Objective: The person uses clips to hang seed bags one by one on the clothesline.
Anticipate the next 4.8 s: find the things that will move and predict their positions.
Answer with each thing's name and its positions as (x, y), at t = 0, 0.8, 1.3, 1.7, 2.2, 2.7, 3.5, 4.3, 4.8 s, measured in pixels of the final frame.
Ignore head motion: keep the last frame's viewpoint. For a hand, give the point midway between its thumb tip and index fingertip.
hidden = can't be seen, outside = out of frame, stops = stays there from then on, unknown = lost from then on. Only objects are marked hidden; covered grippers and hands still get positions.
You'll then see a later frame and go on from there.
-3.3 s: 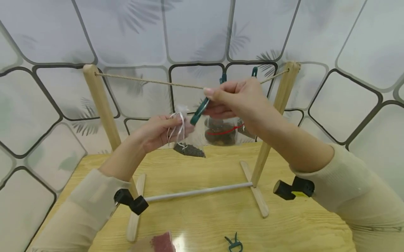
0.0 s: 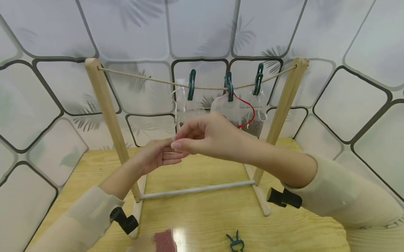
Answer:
mesh bag of red seeds with red drawstring: (158, 241) (158, 241) (158, 241) (158, 241) (158, 245) (173, 246) (178, 244) (171, 250) (168, 249)
dark green clip: (236, 242) (236, 242) (236, 242) (236, 242) (236, 242) (236, 242) (236, 242) (234, 233) (235, 230)
left hand: (181, 140) (174, 194) (152, 216) (142, 229) outside outside outside (179, 248) (183, 251)
right hand: (176, 147) (203, 203) (225, 221) (236, 229) (233, 238) (233, 230) (234, 230) (232, 226) (230, 226)

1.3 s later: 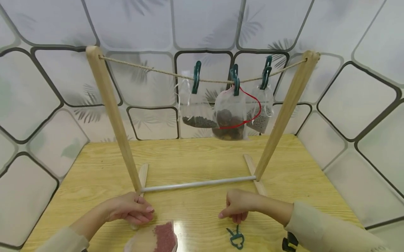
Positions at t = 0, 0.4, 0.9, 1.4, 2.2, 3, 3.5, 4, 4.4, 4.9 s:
mesh bag of red seeds with red drawstring: (155, 239) (155, 239) (159, 239) (175, 240) (180, 239) (172, 244) (169, 244) (170, 243) (172, 241) (184, 230)
dark green clip: (236, 238) (236, 238) (236, 238) (236, 238) (236, 238) (236, 229) (237, 226) (235, 222) (225, 216) (218, 203)
left hand: (153, 210) (143, 222) (142, 246) outside outside (180, 242) (184, 244) (182, 245) (186, 240) (189, 218)
right hand: (226, 217) (237, 225) (234, 233) (234, 226) (235, 225) (232, 221) (231, 221) (230, 218) (221, 212) (217, 194)

